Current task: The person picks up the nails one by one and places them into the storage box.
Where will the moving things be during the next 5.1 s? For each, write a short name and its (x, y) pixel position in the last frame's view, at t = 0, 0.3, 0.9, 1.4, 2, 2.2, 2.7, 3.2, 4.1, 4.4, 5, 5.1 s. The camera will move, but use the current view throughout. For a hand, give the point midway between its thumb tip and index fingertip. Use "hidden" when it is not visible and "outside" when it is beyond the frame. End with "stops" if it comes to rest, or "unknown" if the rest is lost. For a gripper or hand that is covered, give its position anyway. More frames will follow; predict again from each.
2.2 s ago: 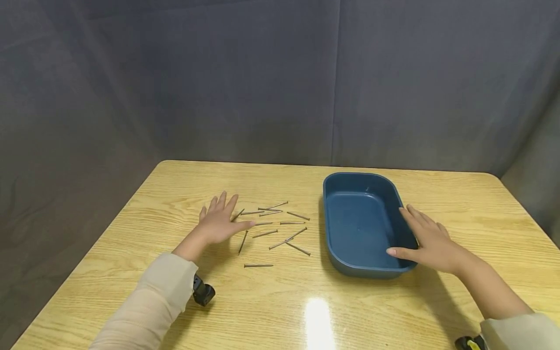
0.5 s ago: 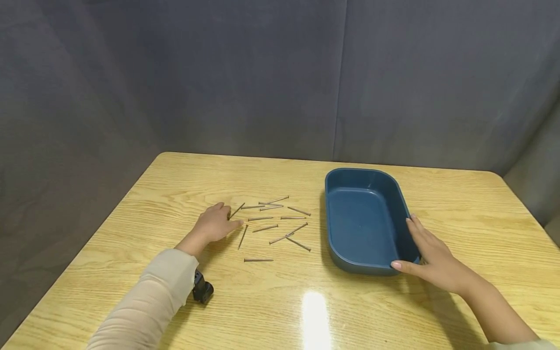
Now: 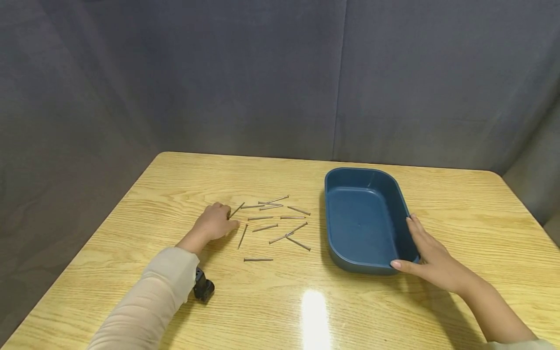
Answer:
long metal nail: (237, 210) (237, 210) (237, 209) (237, 210) (238, 205) (242, 202) (255, 204) (267, 206) (285, 208) (292, 210) (304, 211) (305, 212)
left hand: (238, 214) (237, 214) (235, 213) (234, 216) (237, 213) (241, 210) (253, 211) (264, 212) (279, 214) (286, 215) (296, 218) (297, 219)

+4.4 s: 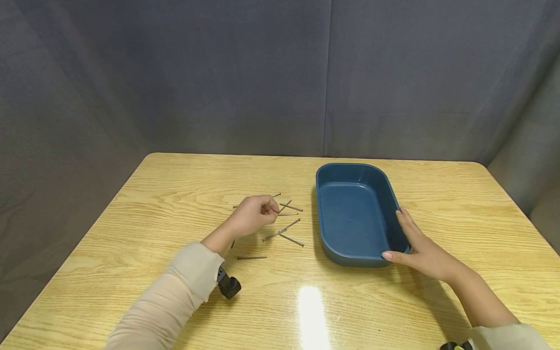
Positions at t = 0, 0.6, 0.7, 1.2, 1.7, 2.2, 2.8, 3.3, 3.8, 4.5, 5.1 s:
long metal nail: (284, 207) (296, 208) (298, 209) (309, 216) (320, 217) (328, 217) (340, 215) (348, 217) (355, 220) (362, 228) (364, 236)
left hand: (279, 213) (288, 215) (290, 216) (300, 220) (309, 223) (318, 222) (327, 222) (334, 222) (339, 225) (346, 230) (349, 236)

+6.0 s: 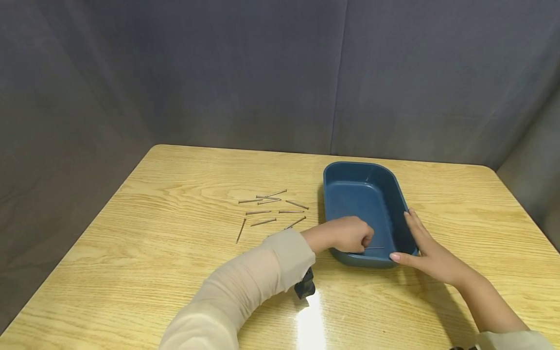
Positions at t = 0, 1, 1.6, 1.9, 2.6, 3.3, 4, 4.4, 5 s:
left hand: (359, 245) (357, 246) (358, 246) (358, 246) (358, 247) (354, 241) (347, 232) (339, 230) (322, 231)

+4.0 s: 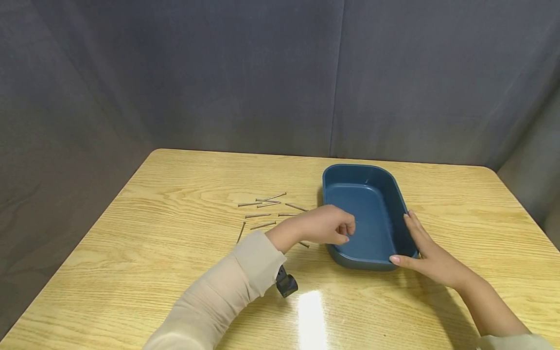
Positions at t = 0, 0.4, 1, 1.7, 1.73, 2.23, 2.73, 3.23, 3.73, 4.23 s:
left hand: (346, 234) (339, 233) (321, 233) (297, 239) (296, 240) (283, 244) (271, 249) (262, 249) (260, 251) (259, 253)

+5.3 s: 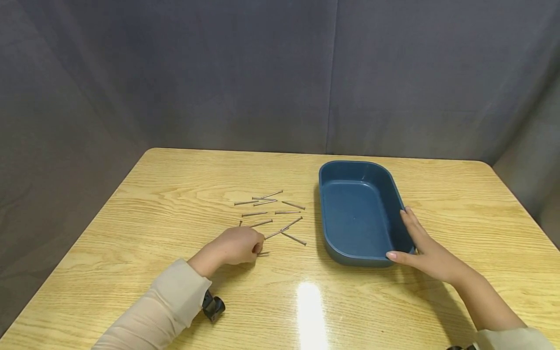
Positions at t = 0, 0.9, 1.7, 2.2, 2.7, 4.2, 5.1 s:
long metal nail: (263, 253) (279, 248) (299, 241) (309, 239) (320, 236) (357, 224) (366, 233)
left hand: (258, 250) (275, 246) (293, 240) (301, 238) (311, 237) (345, 226) (354, 232)

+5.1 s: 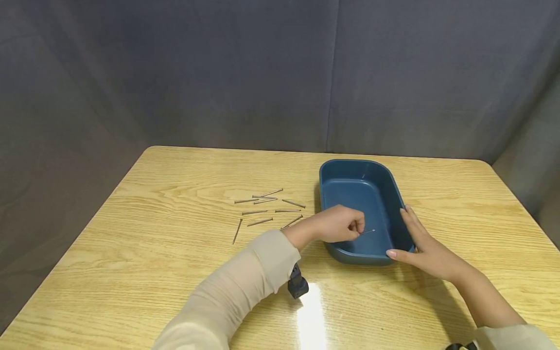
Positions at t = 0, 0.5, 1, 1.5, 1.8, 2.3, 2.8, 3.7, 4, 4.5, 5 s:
long metal nail: (367, 231) (369, 241) (369, 248) (364, 250) stops
left hand: (354, 231) (357, 238) (357, 240) (360, 243) (360, 242) (360, 243) (364, 246) unknown

